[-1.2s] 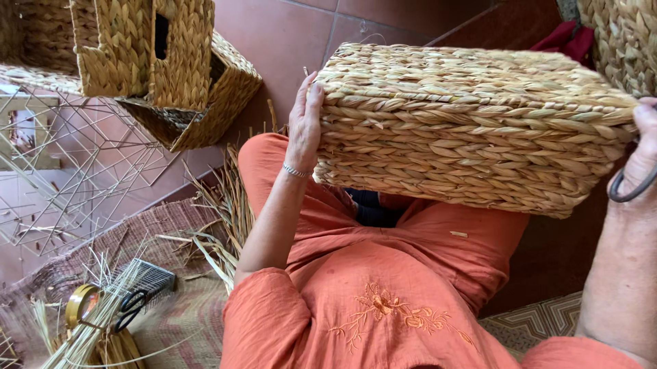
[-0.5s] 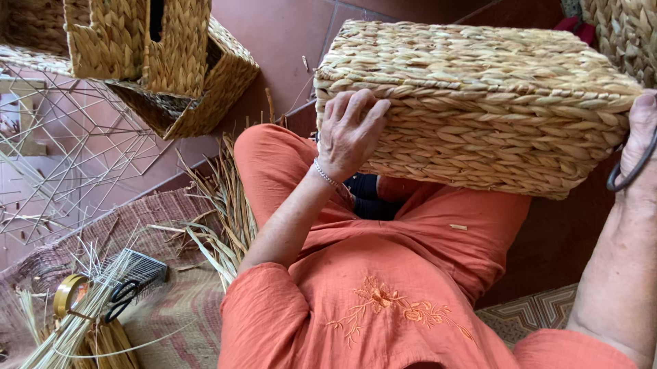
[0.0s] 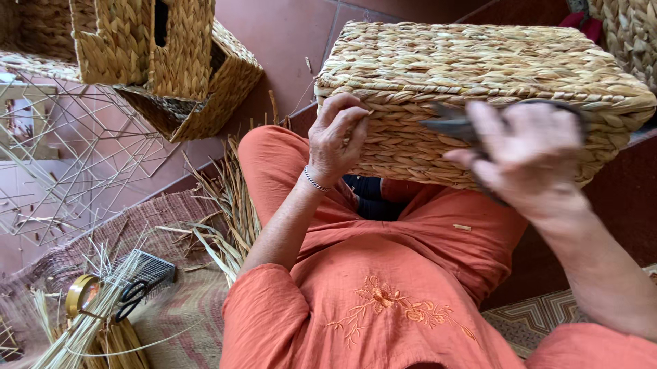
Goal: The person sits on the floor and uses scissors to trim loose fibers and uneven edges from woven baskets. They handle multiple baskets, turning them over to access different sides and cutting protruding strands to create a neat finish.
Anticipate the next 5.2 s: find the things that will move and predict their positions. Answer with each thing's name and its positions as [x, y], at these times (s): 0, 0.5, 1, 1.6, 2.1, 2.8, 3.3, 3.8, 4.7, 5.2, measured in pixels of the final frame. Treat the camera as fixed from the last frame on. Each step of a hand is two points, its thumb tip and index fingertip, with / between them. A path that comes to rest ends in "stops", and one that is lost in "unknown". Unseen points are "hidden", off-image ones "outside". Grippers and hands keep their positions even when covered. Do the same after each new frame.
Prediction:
rectangular woven basket: [480, 100] [478, 99] [476, 100] [466, 102] [464, 112] [451, 63] [445, 68] [448, 66] stops
dark metal scissors: [485, 127] [427, 119] [424, 117] [650, 102] [651, 104] [622, 73] [596, 82] [482, 127] [451, 119] [455, 126]
left hand: [365, 120]/[364, 113] [367, 118]/[365, 110] [369, 119]/[366, 111] [305, 93]/[310, 91] [313, 94]/[322, 73] [333, 138]/[321, 101] [376, 132]/[375, 114] [397, 112]/[395, 109] [401, 108]/[397, 106] [392, 139]/[394, 135]
right hand: [448, 155]/[482, 114] [427, 119]/[407, 97] [396, 141]/[399, 94] [628, 84]/[648, 85] [625, 92]/[645, 90] [590, 71]/[622, 54] [566, 105]/[598, 82] [456, 152]/[479, 110] [431, 135]/[449, 97] [435, 145]/[457, 107]

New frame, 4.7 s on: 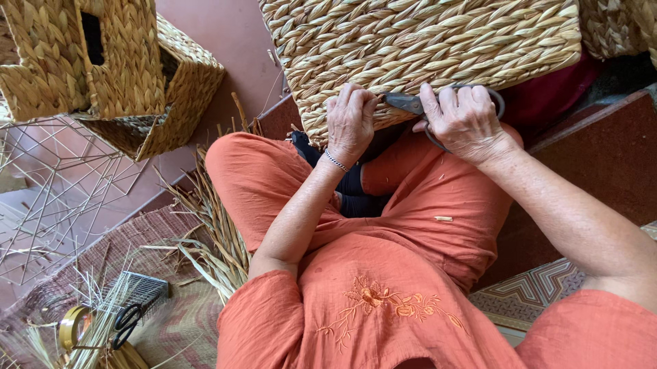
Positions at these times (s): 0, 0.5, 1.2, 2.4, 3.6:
dark metal scissors: [431, 107] [435, 113] [524, 89] [515, 70] [480, 71]
left hand: [376, 99]/[372, 98] [371, 133]/[372, 129] [359, 113]/[359, 104] [455, 20]/[452, 25] [468, 23]/[462, 26]
right hand: [412, 125]/[426, 82] [416, 135]/[435, 92] [502, 106]/[533, 71] [495, 92]/[523, 49] [490, 69]/[489, 44]

